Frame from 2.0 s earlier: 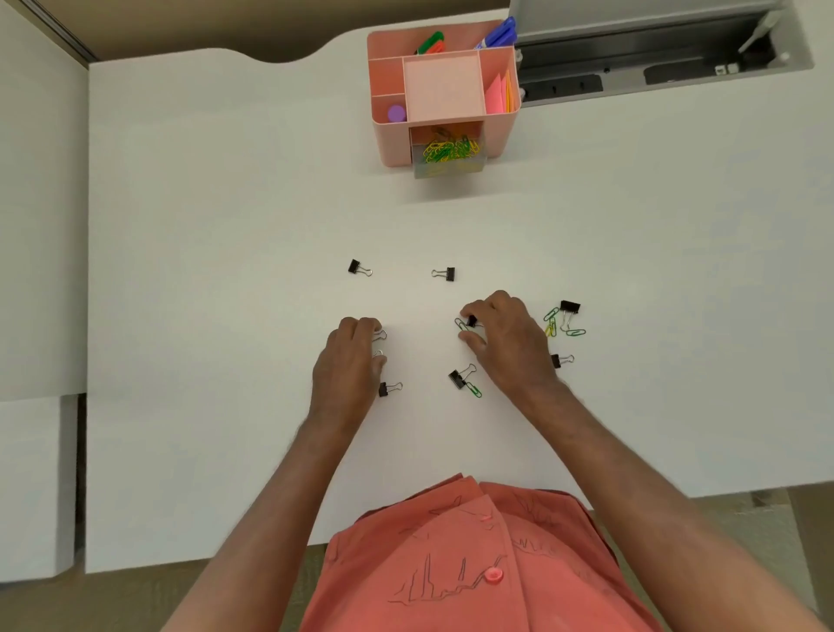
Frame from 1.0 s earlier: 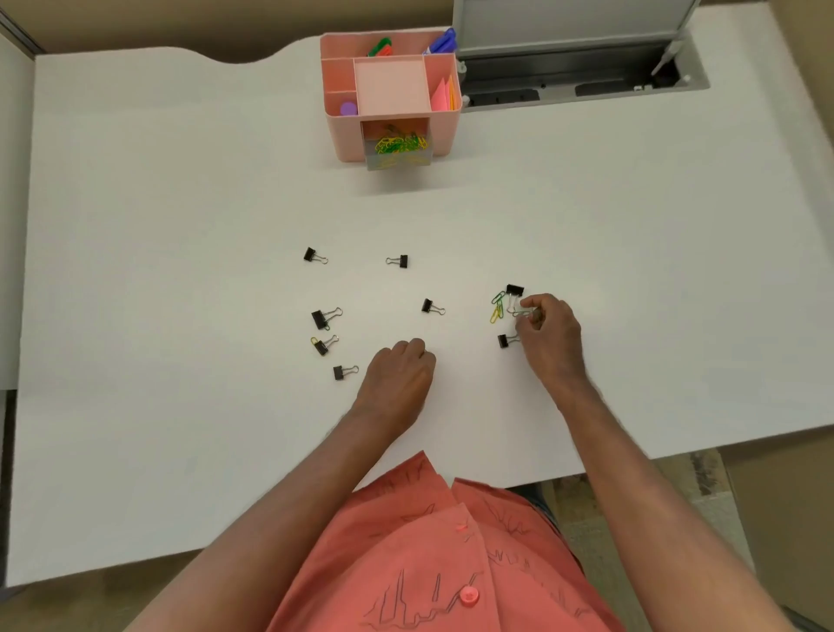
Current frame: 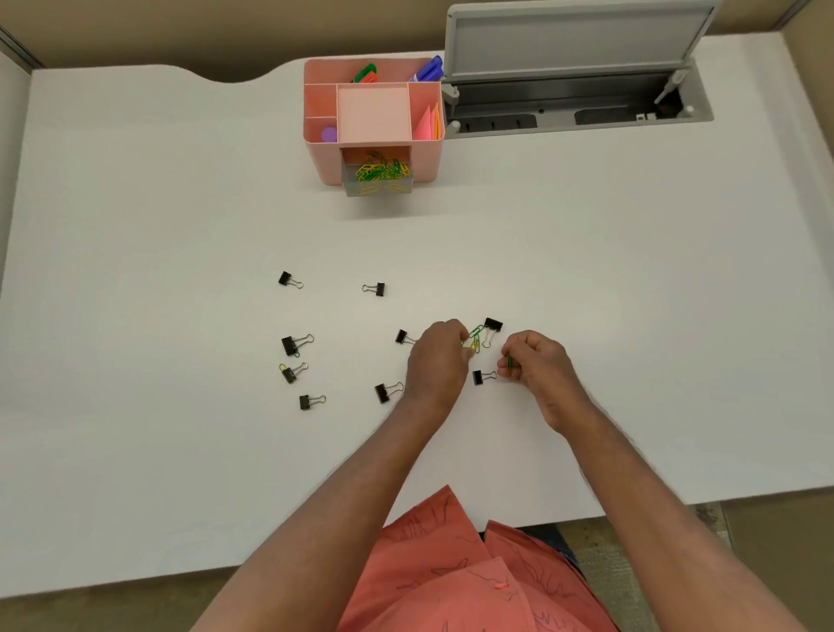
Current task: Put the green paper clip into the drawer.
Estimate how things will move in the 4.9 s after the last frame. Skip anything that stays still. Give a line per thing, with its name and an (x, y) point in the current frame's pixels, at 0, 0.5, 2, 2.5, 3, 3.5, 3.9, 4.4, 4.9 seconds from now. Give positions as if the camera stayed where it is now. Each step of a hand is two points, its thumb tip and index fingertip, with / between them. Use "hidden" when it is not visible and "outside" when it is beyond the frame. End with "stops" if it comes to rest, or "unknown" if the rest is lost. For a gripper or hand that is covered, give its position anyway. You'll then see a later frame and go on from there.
large black binder clip: (293, 345) (293, 345) (293, 345) (293, 345) (293, 345) (293, 345) (291, 350) (337, 338) hidden
small black binder clip: (292, 374) (292, 374) (292, 374) (292, 374) (292, 374) (292, 374) (292, 374) (304, 370) (306, 357)
green paper clip: (509, 360) hidden (425, 301) hidden hidden hidden hidden hidden hidden
green paper clip: (509, 360) hidden (425, 301) hidden hidden hidden hidden hidden hidden
green paper clip: (476, 332) (475, 330) (426, 301) hidden hidden hidden hidden hidden hidden
yellow paper clip: (474, 347) hidden (426, 303) hidden hidden hidden hidden hidden hidden
yellow paper clip: (283, 367) (283, 367) (283, 367) (283, 367) (283, 367) (287, 367) (291, 366) (296, 366) (306, 367)
left hand: (467, 348)/(463, 340) (452, 347)/(459, 353) (384, 260)/(390, 262) (318, 132)/(308, 144) (313, 130)/(309, 146) (266, 316)/(267, 305) (278, 379)/(280, 352) (289, 380)/(294, 356) (294, 369)/(295, 368)
right hand: (510, 350)/(502, 354) (478, 345)/(474, 321) (415, 285)/(409, 279) (389, 162)/(372, 158) (383, 164)/(368, 159) (328, 342)/(316, 329) (317, 352)/(284, 342) (340, 346)/(329, 331) (327, 345)/(325, 344)

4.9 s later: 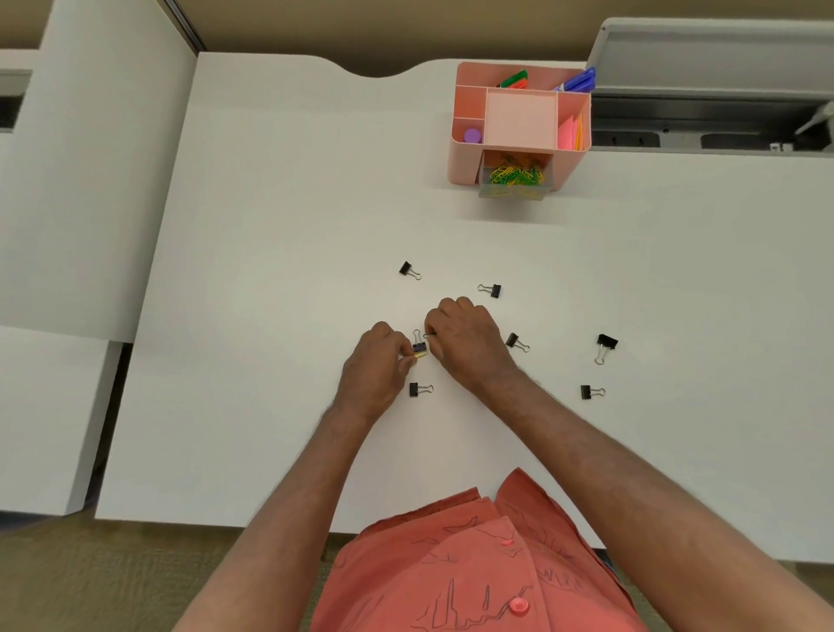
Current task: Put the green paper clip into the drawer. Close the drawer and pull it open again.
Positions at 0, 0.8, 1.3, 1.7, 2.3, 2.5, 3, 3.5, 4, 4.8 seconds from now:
clear drawer of colored paper clips: (513, 179) (513, 179) (513, 179) (513, 179) (513, 179) (513, 179) (516, 159) stops
clear plastic lower drawer: hidden hidden hidden hidden hidden hidden hidden (494, 165) (505, 174) (506, 196)
yellow paper clip: (418, 356) (432, 328) (483, 243) (526, 174) hidden hidden hidden hidden hidden hidden
left hand: (409, 357)/(409, 356) (427, 338)/(425, 340) (491, 283)/(487, 288) (466, 148)/(453, 146) (471, 134)/(454, 124) (472, 135)/(456, 118) (474, 132)/(453, 116) stops
right hand: (441, 338)/(439, 336) (453, 339)/(449, 333) (496, 282)/(479, 271) (528, 186)/(526, 166) (540, 164)/(528, 154) (525, 213)/(526, 202) (517, 167)/(510, 161) (517, 169)/(516, 160) (506, 221)/(516, 168) (508, 239)/(512, 199)

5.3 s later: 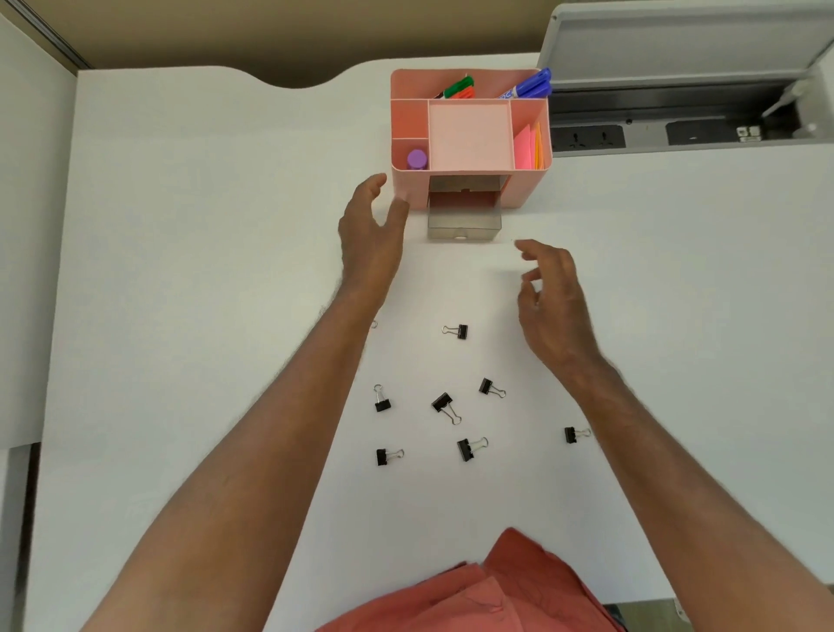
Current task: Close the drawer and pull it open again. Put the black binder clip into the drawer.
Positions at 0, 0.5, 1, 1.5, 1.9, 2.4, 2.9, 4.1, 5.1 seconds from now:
small black binder clip: (374, 323) (370, 336) (385, 369) (418, 379) (472, 370) (493, 239) hidden (477, 229) (477, 229)
small black binder clip: (459, 332) (459, 332) (459, 332) (459, 332) (459, 332) (459, 332) (459, 332) (502, 358) (515, 366)
small black binder clip: (489, 387) (489, 387) (489, 387) (489, 387) (489, 387) (489, 387) (489, 387) (489, 387) (508, 367)
large black binder clip: (592, 386) (592, 386) (577, 399) (548, 397) (479, 365) (493, 239) (460, 214) (467, 214) (467, 214)
small black binder clip: (382, 403) (382, 403) (382, 403) hidden hidden hidden (390, 410) hidden (429, 395)
left hand: (403, 196)/(384, 178) (366, 347)/(366, 321) (386, 365)/(382, 362) (424, 369)/(415, 376) (466, 359)/(470, 360) (407, 392)/(391, 363) (381, 399)/(387, 396) (429, 408)/(444, 394) (433, 401)/(437, 396)
right hand: (537, 288)/(522, 244) (608, 403)/(593, 358) (597, 413)/(568, 376) (537, 399)/(535, 385) (474, 362)/(461, 348) (492, 248)/(477, 229) (469, 215)/(460, 213) (509, 356)/(505, 350) (499, 375)/(506, 365)

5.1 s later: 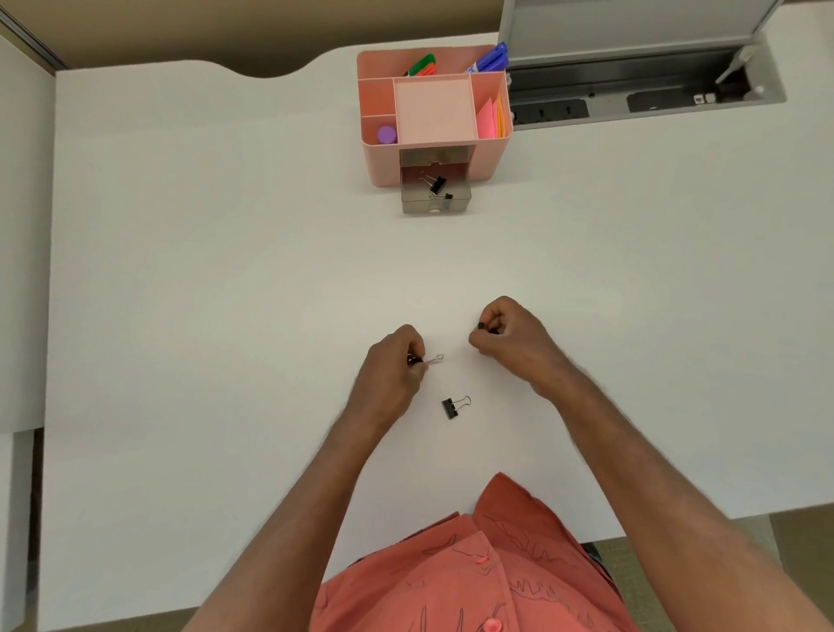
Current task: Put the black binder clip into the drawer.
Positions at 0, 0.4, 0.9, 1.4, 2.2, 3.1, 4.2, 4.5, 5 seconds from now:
small black binder clip: (491, 326) (468, 225) hidden hidden hidden hidden hidden hidden hidden
small black binder clip: (485, 328) (463, 231) (437, 187) (459, 193) (459, 193) hidden hidden hidden hidden
small black binder clip: (549, 388) (549, 388) (549, 388) (549, 388) (549, 388) (549, 394) (474, 301) (443, 181) hidden
large black binder clip: (452, 408) (452, 408) (452, 408) (452, 408) (452, 406) (555, 398) (474, 301) (443, 180) hidden
small black binder clip: (375, 419) (375, 419) (375, 419) (375, 419) (375, 419) (431, 401) (471, 301) (443, 180) hidden
large black binder clip: (418, 358) (395, 316) (396, 210) (402, 202) (412, 189) hidden hidden hidden hidden
small black binder clip: (412, 358) (390, 321) (393, 210) hidden hidden hidden hidden hidden hidden
left hand: (416, 363)/(419, 357) (403, 320)/(401, 305) (396, 216)/(408, 202) (419, 185)/(433, 177) (391, 426)/(383, 395) (432, 407)/(440, 401) (438, 280)/(440, 266) (385, 160)/(370, 149) (381, 131)/(358, 127)
right hand: (475, 334)/(482, 325) (469, 225)/(462, 212) (454, 185)/(433, 180) (506, 268)/(492, 260) (452, 421)/(442, 398) (549, 405)/(549, 392) (463, 285)/(453, 274) (449, 177)/(438, 168) (446, 195)/(422, 189)

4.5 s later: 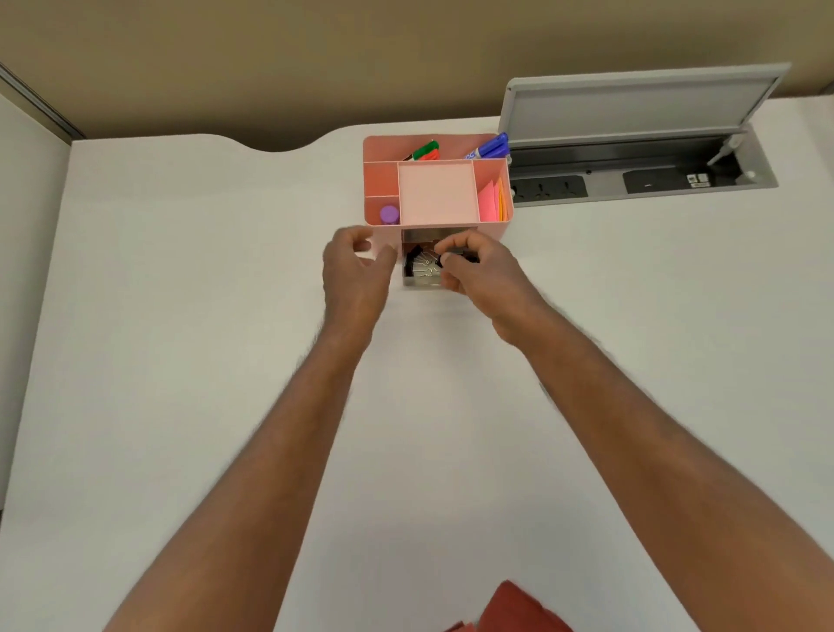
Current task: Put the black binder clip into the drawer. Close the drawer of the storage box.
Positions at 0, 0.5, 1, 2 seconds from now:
clear plastic lower drawer: (433, 270) (433, 270) (433, 270) (435, 246)
left hand: (387, 243)/(372, 231) (384, 212)/(361, 206) (385, 214)/(364, 201) (386, 203)/(361, 198)
right hand: (450, 260)/(439, 251) (447, 271)/(423, 265) (479, 291)/(468, 269) (443, 257)/(431, 249)

